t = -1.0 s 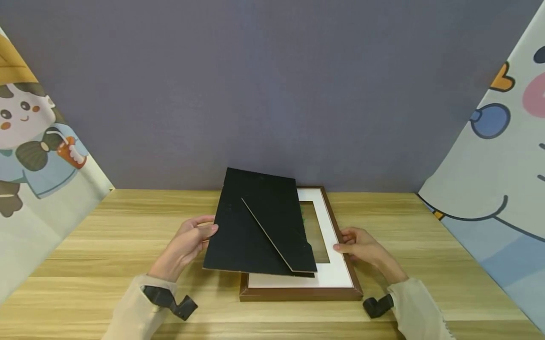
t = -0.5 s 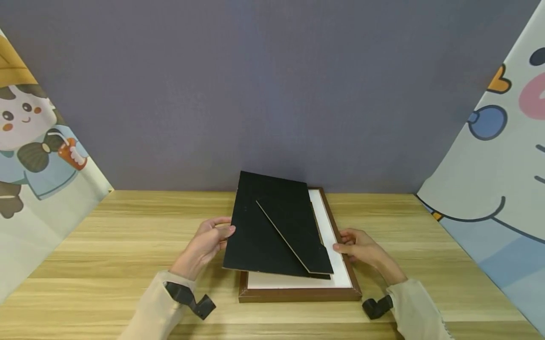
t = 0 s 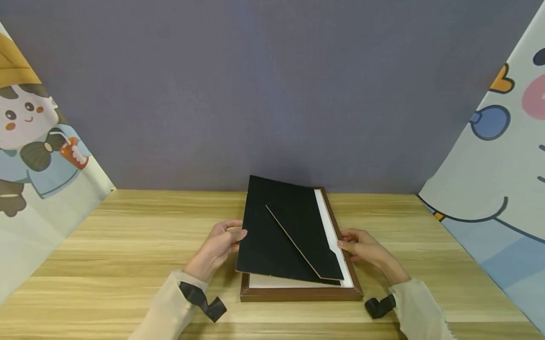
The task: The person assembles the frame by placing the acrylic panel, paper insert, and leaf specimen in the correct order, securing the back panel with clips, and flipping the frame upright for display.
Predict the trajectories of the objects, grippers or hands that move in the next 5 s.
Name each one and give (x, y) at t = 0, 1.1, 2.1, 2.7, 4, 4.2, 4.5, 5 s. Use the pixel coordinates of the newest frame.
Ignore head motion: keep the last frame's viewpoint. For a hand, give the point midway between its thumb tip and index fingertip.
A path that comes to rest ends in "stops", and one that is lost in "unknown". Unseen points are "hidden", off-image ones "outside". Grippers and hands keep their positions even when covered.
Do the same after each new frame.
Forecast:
left hand: (247, 229) (257, 241) (261, 245) (258, 241) (252, 247) stops

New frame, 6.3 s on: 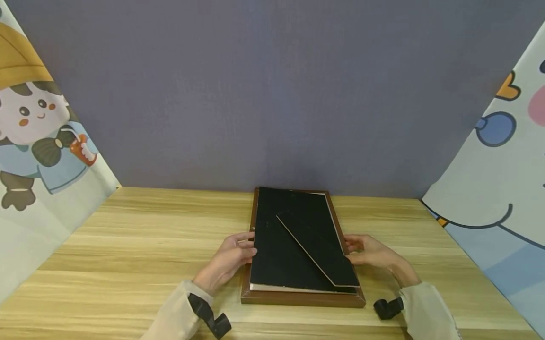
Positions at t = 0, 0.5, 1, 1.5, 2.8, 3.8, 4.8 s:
left hand: (257, 245) (257, 245) (257, 245) (250, 247) (255, 245) (256, 245) (258, 269)
right hand: (346, 249) (347, 238) (346, 242) (348, 243) (342, 245) (340, 247) (346, 253)

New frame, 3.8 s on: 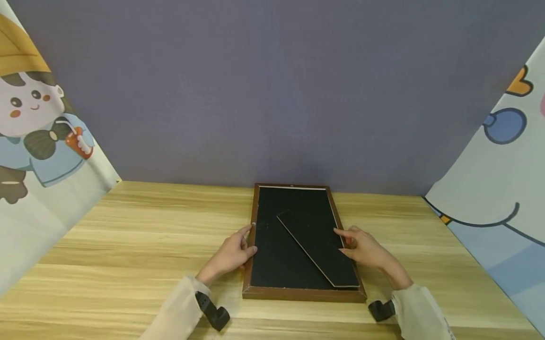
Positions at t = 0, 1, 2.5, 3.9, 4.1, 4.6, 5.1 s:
left hand: (256, 238) (257, 262) (266, 247) (269, 250) stops
right hand: (341, 242) (346, 248) (349, 254) (347, 251) (346, 251) (349, 257) (349, 257)

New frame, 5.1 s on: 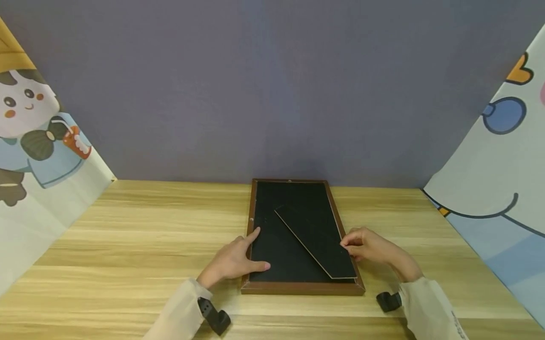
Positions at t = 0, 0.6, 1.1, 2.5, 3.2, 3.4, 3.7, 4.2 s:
left hand: (267, 248) (259, 242) (256, 252) (257, 255) (257, 252) (256, 251) (255, 248) (255, 242)

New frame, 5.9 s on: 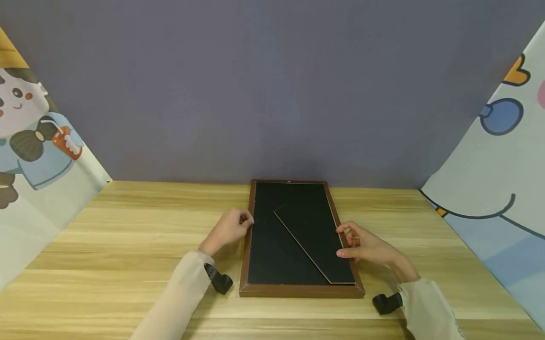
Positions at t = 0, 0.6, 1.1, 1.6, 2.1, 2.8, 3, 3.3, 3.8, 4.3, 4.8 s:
left hand: (254, 225) (259, 205) (258, 201) (258, 202) (259, 203) (256, 203) (257, 214) (253, 223) (248, 233) (243, 233) (243, 233)

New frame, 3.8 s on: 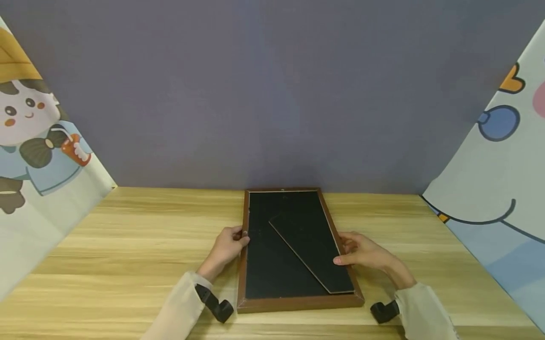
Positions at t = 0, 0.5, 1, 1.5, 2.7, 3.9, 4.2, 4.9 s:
black back panel with stand: (291, 242) (288, 243) (288, 243) (289, 243) (289, 243) (288, 242) (289, 237) (286, 221)
brown wooden picture frame: (291, 245) (288, 246) (288, 246) (289, 246) (289, 246) (288, 245) (288, 240) (286, 223)
left hand: (250, 237) (245, 237) (245, 238) (247, 237) (246, 235) (247, 244) (244, 235) (239, 219)
right hand: (339, 249) (334, 246) (334, 247) (326, 224) (320, 212) (334, 234) (335, 230) (337, 215)

